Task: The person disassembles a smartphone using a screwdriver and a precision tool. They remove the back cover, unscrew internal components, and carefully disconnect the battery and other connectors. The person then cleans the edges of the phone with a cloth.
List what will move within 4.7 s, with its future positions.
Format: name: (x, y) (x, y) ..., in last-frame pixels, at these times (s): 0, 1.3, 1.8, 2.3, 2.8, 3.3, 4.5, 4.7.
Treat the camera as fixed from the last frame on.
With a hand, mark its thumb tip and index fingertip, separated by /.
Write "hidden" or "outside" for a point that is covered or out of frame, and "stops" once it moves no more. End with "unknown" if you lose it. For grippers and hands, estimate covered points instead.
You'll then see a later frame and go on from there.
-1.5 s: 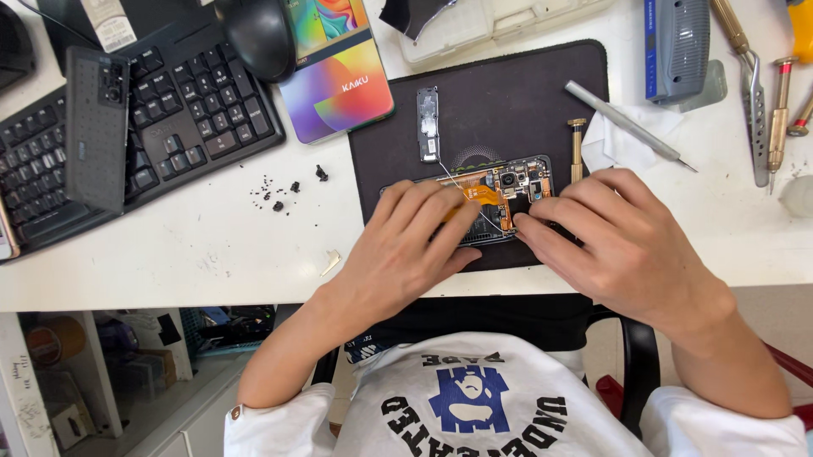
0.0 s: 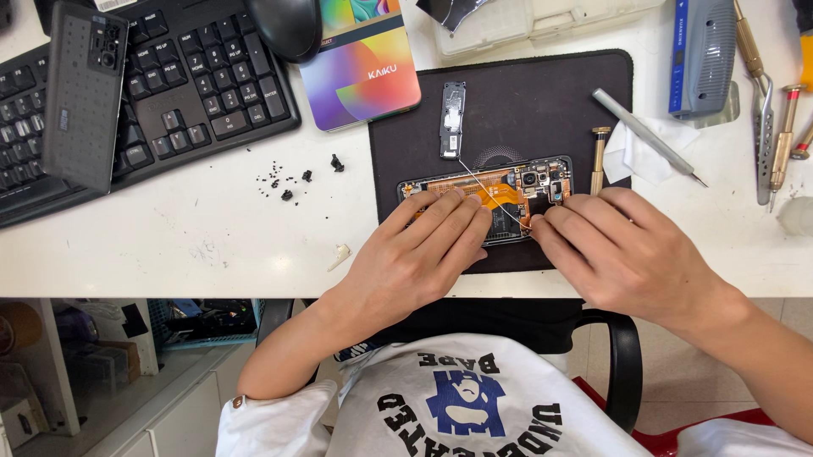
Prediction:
opened smartphone: (489, 201) (489, 207) (495, 203) (493, 204) (499, 204) (490, 207) (506, 287) (502, 299)
black phone module with white antenna wire: (452, 121) (461, 2) (473, 9) stops
gold precision screwdriver: (598, 163) (598, 163) (598, 163) (598, 163) (598, 163) (598, 163) (643, 169) (650, 169)
left hand: (479, 249)/(480, 211) (466, 55)/outside (457, 277)/(480, 156) (434, 284)/(425, 173) (471, 259)/(479, 161) (466, 281)/(455, 180) (444, 331)/(552, 309) (437, 343)/(552, 320)
right hand: (559, 234)/(542, 214) (643, 192)/(645, 178) (630, 197)/(633, 183) (628, 195)/(628, 183) (634, 193)/(634, 178) (637, 197)/(644, 185) (647, 183)/(663, 152) (662, 177)/(673, 146)

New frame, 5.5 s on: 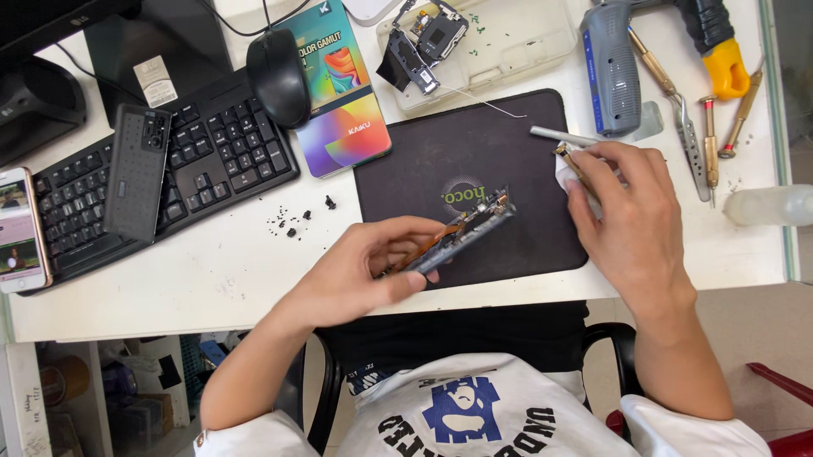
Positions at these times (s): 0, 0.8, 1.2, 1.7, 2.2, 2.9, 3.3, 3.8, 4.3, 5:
opened smartphone: (445, 244) (451, 242) (452, 241) (442, 224) (434, 229) (439, 207) (442, 198) (449, 201) (441, 195) (435, 200)
gold precision screwdriver: (579, 175) (613, 186) stops
silver precision knife: (574, 138) (597, 151) (588, 145) stops
thin metal pry card: (648, 122) (648, 122) (642, 126) (655, 126) (719, 128) (615, 183) (547, 184) (532, 190) (531, 207) (524, 221)
left hand: (416, 278)/(442, 236) (451, 261)/(428, 247) (460, 262)/(426, 225) (424, 245)/(422, 234) (415, 240)/(422, 225) (445, 237)/(445, 180) (451, 235)/(446, 169) (450, 234)/(443, 180) stops
right hand: (575, 185)/(581, 160) (653, 170)/(646, 144) (641, 146)/(636, 84) (654, 141)/(666, 114) (706, 136)/(705, 107) (589, 166)/(593, 148) (535, 161)/(535, 141) (519, 161)/(517, 140) (518, 173)/(513, 150) (505, 191)/(509, 171)

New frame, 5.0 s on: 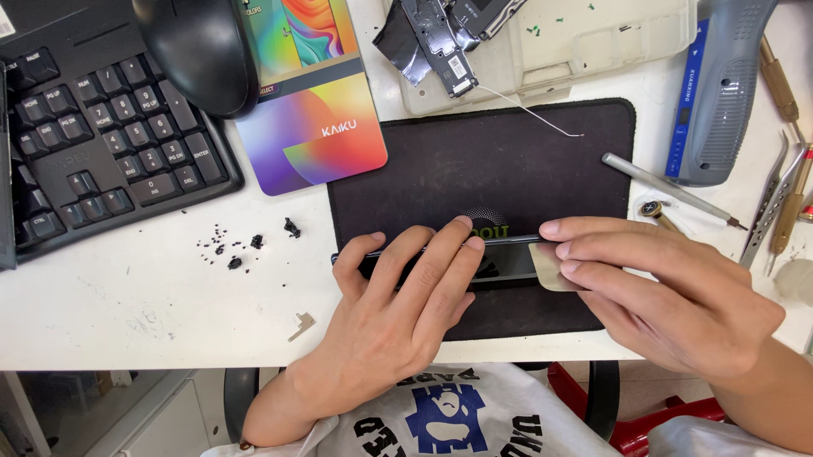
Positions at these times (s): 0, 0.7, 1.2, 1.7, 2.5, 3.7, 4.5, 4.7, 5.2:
opened smartphone: (451, 260) (452, 263) (451, 272) (453, 281) (454, 274) (453, 274) (452, 279) stops
thin metal pry card: (555, 267) (555, 274) (555, 277) (544, 293) (609, 298) (589, 297) (560, 298) stops
left hand: (461, 295)/(466, 242) (462, 292)/(468, 249) (449, 297)/(469, 255) (453, 303)/(473, 264) (460, 304)/(474, 262) (461, 298)/(470, 253) (462, 297)/(465, 259) stops
right hand: (555, 267)/(572, 253) (553, 273)/(565, 265) (574, 284)/(566, 261) (554, 298)/(552, 273) (613, 309)/(604, 272) (591, 291)/(593, 276) (568, 285)/(573, 287) (564, 276)/(570, 285) (564, 278)/(576, 286)

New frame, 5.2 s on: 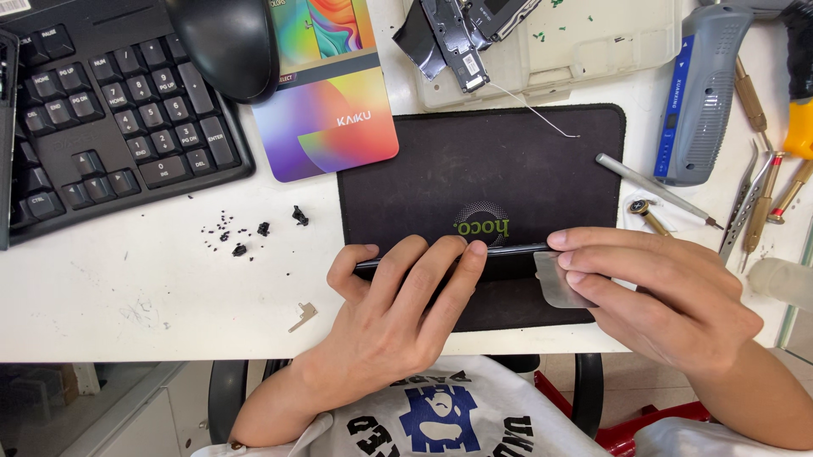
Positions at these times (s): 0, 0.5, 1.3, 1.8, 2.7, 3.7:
right hand: (560, 261)/(573, 265) (559, 259)/(573, 261) (562, 255)/(573, 254) (570, 284)/(577, 282) (554, 269)/(573, 264) (546, 268)/(559, 267)

